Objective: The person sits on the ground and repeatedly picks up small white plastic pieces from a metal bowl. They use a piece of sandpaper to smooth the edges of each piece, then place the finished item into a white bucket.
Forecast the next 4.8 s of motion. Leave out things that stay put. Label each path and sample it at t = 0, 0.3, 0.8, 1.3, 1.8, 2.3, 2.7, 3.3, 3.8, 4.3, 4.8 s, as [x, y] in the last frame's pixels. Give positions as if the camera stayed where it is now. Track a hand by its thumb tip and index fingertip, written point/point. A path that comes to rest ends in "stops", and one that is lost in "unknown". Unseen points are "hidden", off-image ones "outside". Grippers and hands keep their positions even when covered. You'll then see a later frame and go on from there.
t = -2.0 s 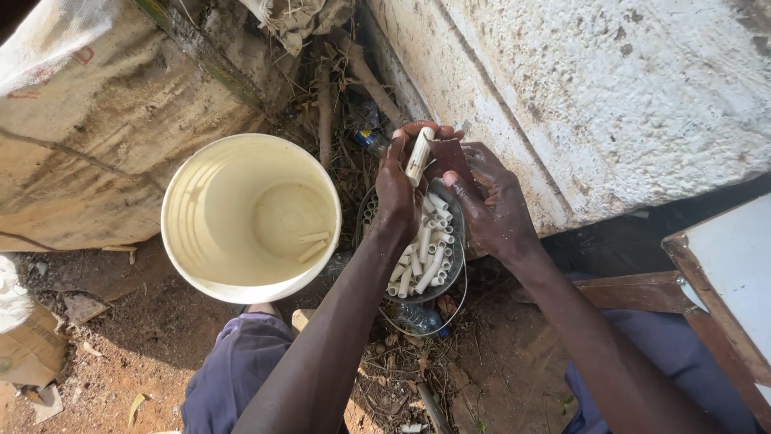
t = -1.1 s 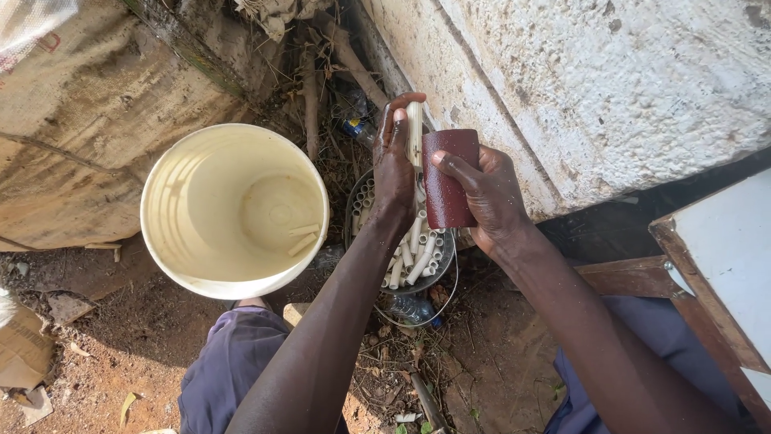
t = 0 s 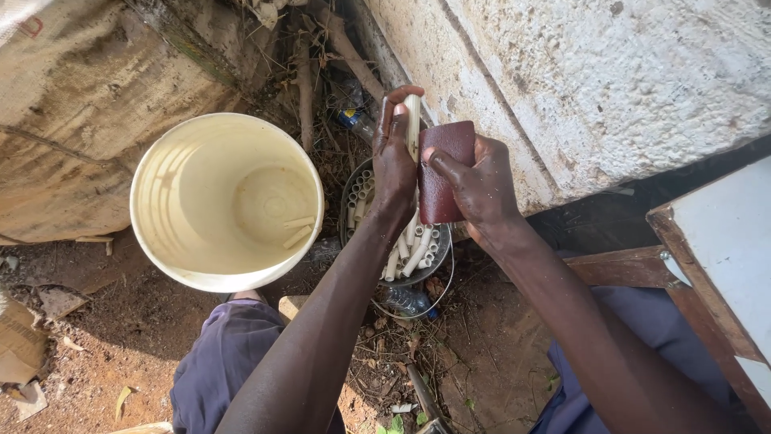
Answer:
short white plastic tube: [412, 125] [407, 120] [408, 137] [414, 141] [417, 142] [421, 144] [423, 145] [414, 137] [414, 134] [414, 137] [415, 127]
dark red sandpaper: [445, 172] [467, 162] [437, 159] [432, 161] [428, 167] [436, 164] [439, 160] [415, 165] [425, 158] [436, 152] [445, 144]
left hand: [397, 106]/[419, 91] [396, 94]/[417, 84] [366, 100]/[429, 100] [373, 105]/[432, 120] [380, 102]/[440, 122] [382, 110]/[435, 124] [385, 112]/[435, 127] [381, 108]/[430, 107] [376, 108]/[428, 110] [371, 108]/[427, 108] [407, 114]/[417, 96]
right hand: [423, 151]/[427, 147] [451, 139]/[454, 126] [436, 158]/[414, 154] [421, 168]/[409, 160] [429, 161]/[404, 164] [431, 160]/[417, 170] [436, 162]/[421, 173] [428, 172]/[405, 166] [429, 166]/[408, 161] [430, 162]/[413, 151] [435, 148]/[425, 130]

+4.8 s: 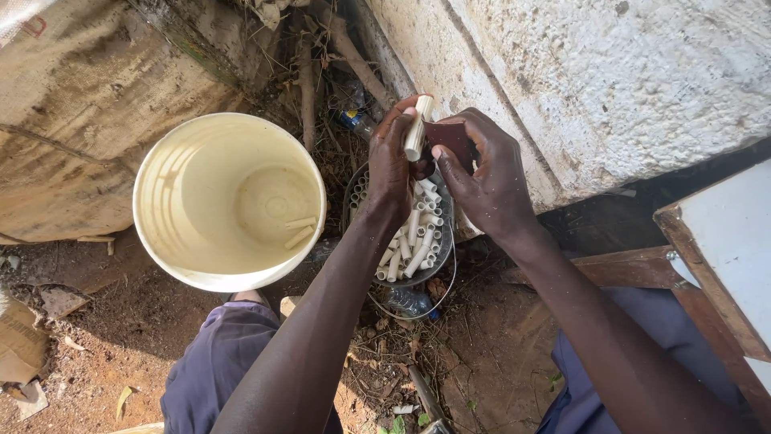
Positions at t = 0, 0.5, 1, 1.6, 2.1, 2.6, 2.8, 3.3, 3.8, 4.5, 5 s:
short white plastic tube: [418, 128] [430, 135] [426, 113] [420, 127] [421, 132] [427, 137] [419, 135] [418, 143] [412, 149] [467, 142] [398, 190]
dark red sandpaper: [448, 145] [440, 133] [474, 152] [426, 136] [428, 137] [441, 130] [425, 144] [426, 135] [422, 126] [436, 168] [391, 136]
left hand: [410, 115]/[420, 97] [418, 121]/[427, 110] [403, 96]/[428, 120] [412, 109]/[422, 104] [408, 113]/[418, 105] [420, 109]/[430, 103] [405, 108]/[419, 101] [417, 107]/[433, 110] [413, 110]/[430, 106] [434, 139]/[432, 148] [373, 136]/[384, 134]
right hand: [438, 149]/[429, 131] [432, 143]/[428, 155] [469, 133]/[465, 143] [433, 164]/[419, 156] [444, 159]/[423, 150] [448, 141]/[429, 124] [444, 164]/[415, 156] [442, 163]/[415, 154] [434, 149]/[410, 136] [439, 148]/[447, 116] [408, 198]/[378, 179]

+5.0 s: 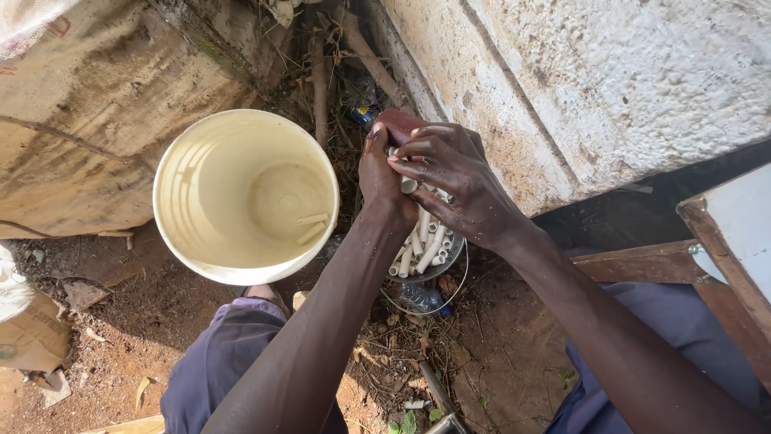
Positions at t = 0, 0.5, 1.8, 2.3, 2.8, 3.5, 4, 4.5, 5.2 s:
short white plastic tube: [411, 183] [456, 138] [474, 140] [465, 143] [462, 147] [480, 126] [484, 123] [471, 137] [488, 113]
dark red sandpaper: [402, 130] [421, 129] [427, 122] [439, 133] [434, 141] [424, 132] [428, 119] [433, 127] [431, 127]
left hand: [385, 131]/[396, 128] [422, 119]/[421, 108] [440, 135]/[430, 122] [419, 116]/[436, 127] [421, 128]/[439, 131] [409, 114]/[417, 118] [413, 99]/[417, 108] [422, 109]/[426, 119] [419, 110]/[418, 118]
right hand: [421, 191]/[391, 172] [484, 116]/[467, 115] [465, 145]/[462, 122] [444, 146]/[446, 136] [446, 155]/[444, 146] [455, 136]/[458, 119] [493, 111]/[478, 108] [452, 136]/[452, 126] [471, 116]/[471, 104]

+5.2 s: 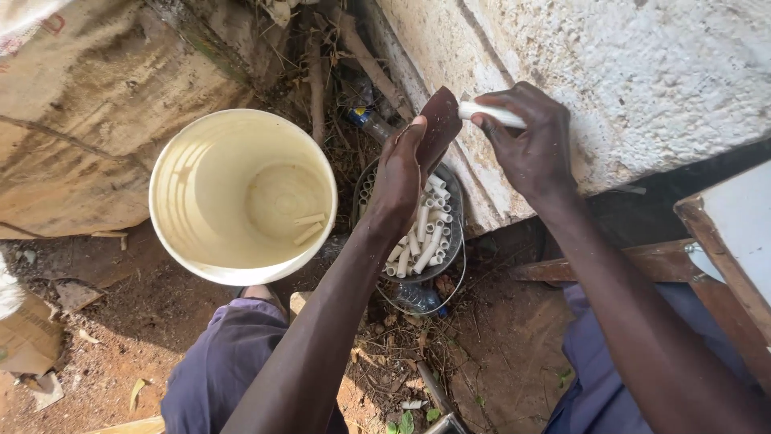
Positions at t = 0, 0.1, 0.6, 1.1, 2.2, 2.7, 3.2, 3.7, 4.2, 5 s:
short white plastic tube: [492, 115] [493, 117] [465, 125] [454, 126] [436, 158] [452, 131] [468, 127] [456, 129] [458, 139] [479, 116]
dark red sandpaper: [435, 129] [427, 122] [424, 126] [426, 125] [426, 120] [420, 120] [422, 131] [417, 126] [424, 124] [411, 126]
left hand: [424, 112]/[421, 120] [417, 96]/[420, 100] [403, 111]/[416, 117] [402, 117]/[412, 122] [404, 107]/[406, 119] [399, 107]/[406, 115] [400, 117]/[408, 119] [400, 112]/[403, 120] [411, 112]/[414, 121] [393, 115]/[394, 125]
right hand: [475, 118]/[475, 106] [470, 113]/[473, 97] [448, 126]/[458, 139] [460, 125]/[456, 167] [421, 161]/[436, 185] [464, 131]/[460, 162] [459, 131]/[467, 133] [462, 132]/[458, 148] [447, 142]/[456, 135] [484, 121]/[482, 117]

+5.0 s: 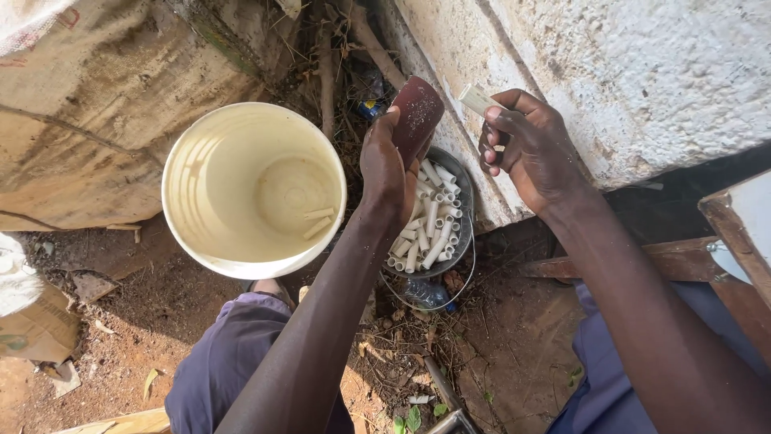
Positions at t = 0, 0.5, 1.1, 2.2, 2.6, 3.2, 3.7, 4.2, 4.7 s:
short white plastic tube: [484, 108] [483, 110] [480, 120] [469, 127] [443, 134] [475, 128] [465, 126] [439, 156] [457, 124]
dark red sandpaper: [414, 118] [414, 116] [432, 124] [427, 121] [420, 110] [429, 118] [423, 111] [423, 122] [424, 123]
left hand: [395, 107]/[397, 117] [396, 103]/[395, 111] [418, 105]/[421, 113] [406, 113]/[415, 112] [406, 103]/[420, 107] [416, 104]/[423, 103] [406, 104]/[413, 109] [403, 110]/[414, 112] [405, 110]/[418, 111]
right hand: [489, 113]/[487, 109] [465, 119]/[471, 94] [460, 122]/[465, 110] [462, 122]/[458, 114] [436, 141]/[442, 131] [467, 115]/[458, 126] [461, 117]/[462, 129] [421, 159]/[435, 147] [471, 122]/[460, 143]

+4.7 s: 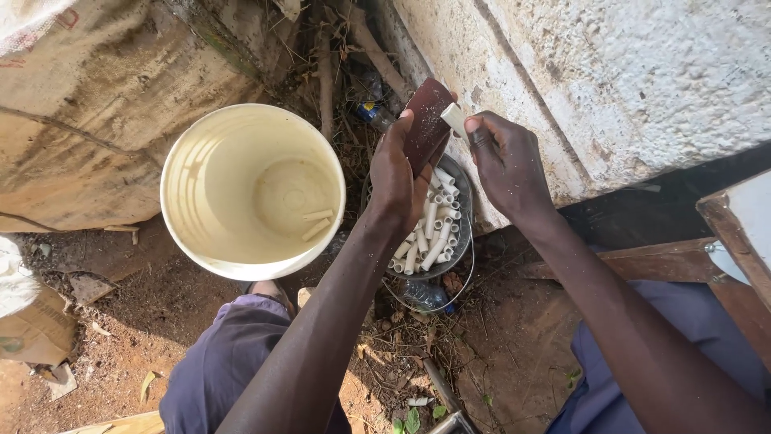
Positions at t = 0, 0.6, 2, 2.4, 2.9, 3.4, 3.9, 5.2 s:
short white plastic tube: [459, 124] [460, 118] hidden hidden hidden [430, 185] [448, 180] [449, 158]
dark red sandpaper: [425, 123] [432, 125] hidden hidden hidden hidden [421, 186] [417, 145]
left hand: [407, 110]/[420, 111] [413, 119]/[426, 120] [415, 224]/[405, 203] [412, 230]/[410, 226] [401, 214]/[408, 214] [410, 207]/[418, 198] [419, 180]/[431, 168] [423, 153]/[432, 129]
right hand: [472, 122]/[462, 143] [460, 117]/[466, 156] [428, 218]/[435, 212] [425, 215]/[430, 213] [428, 209]/[431, 217] [417, 189]/[413, 196] [454, 183]/[446, 191] [452, 152]/[447, 139]

